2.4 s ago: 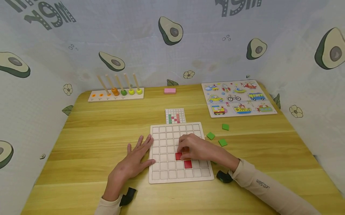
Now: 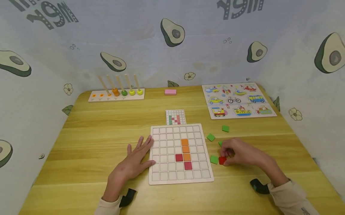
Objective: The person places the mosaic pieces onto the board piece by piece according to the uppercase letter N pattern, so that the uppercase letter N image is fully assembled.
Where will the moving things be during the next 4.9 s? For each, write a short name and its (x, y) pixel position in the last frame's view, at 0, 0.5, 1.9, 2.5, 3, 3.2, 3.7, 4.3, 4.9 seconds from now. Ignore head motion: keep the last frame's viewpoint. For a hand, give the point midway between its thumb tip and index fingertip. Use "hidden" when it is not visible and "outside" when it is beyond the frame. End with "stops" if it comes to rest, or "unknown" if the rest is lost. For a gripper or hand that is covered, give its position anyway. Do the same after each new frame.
red square tile: (223, 160) (222, 159) (197, 149) (177, 147) (171, 148) stops
right hand: (229, 164) (229, 162) (204, 147) (183, 146) (178, 147) stops

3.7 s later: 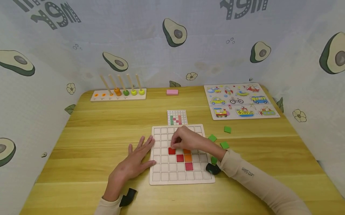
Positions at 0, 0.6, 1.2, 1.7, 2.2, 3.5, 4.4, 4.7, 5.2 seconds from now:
green square tile: (227, 130) (227, 130) (227, 130) hidden hidden (227, 130) (222, 127) (215, 128) (203, 129)
right hand: (178, 150) (178, 152) (179, 149) (205, 135) (224, 131) (235, 132) (229, 129) (222, 127) (211, 129)

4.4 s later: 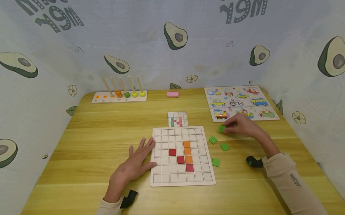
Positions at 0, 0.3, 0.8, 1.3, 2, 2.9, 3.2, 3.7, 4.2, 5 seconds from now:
green square tile: (222, 129) (215, 129) (203, 131) (182, 133) (169, 141) (165, 145) stops
right hand: (229, 130) (222, 128) (211, 130) (190, 133) (175, 140) (171, 144) (171, 145) (175, 141) (201, 136) (220, 140)

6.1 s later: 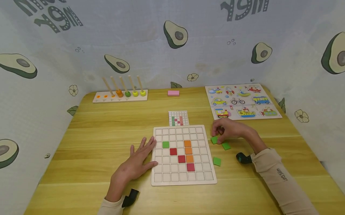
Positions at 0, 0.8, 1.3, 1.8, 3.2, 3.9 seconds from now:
green square tile: (215, 140) (212, 139) (197, 140) (180, 142) (166, 152) (166, 152)
right hand: (222, 141) (219, 138) (205, 139) (188, 140) (173, 152) (173, 153)

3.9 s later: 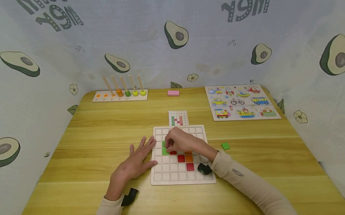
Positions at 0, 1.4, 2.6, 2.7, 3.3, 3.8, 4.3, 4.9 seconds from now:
green square tile: (225, 146) (225, 146) (225, 146) (225, 146) (224, 146) (223, 146) (220, 145) (205, 144)
right hand: (172, 152) (214, 143) (229, 146) (229, 147) (230, 148) (230, 148) (225, 146) (211, 142)

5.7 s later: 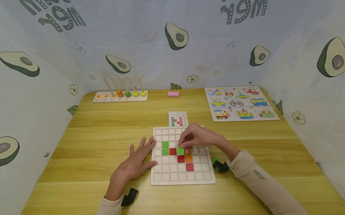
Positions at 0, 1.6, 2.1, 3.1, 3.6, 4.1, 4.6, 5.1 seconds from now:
green square tile: (181, 151) (166, 160) stops
right hand: (186, 149) (170, 160) (171, 160) (213, 155) (222, 161) stops

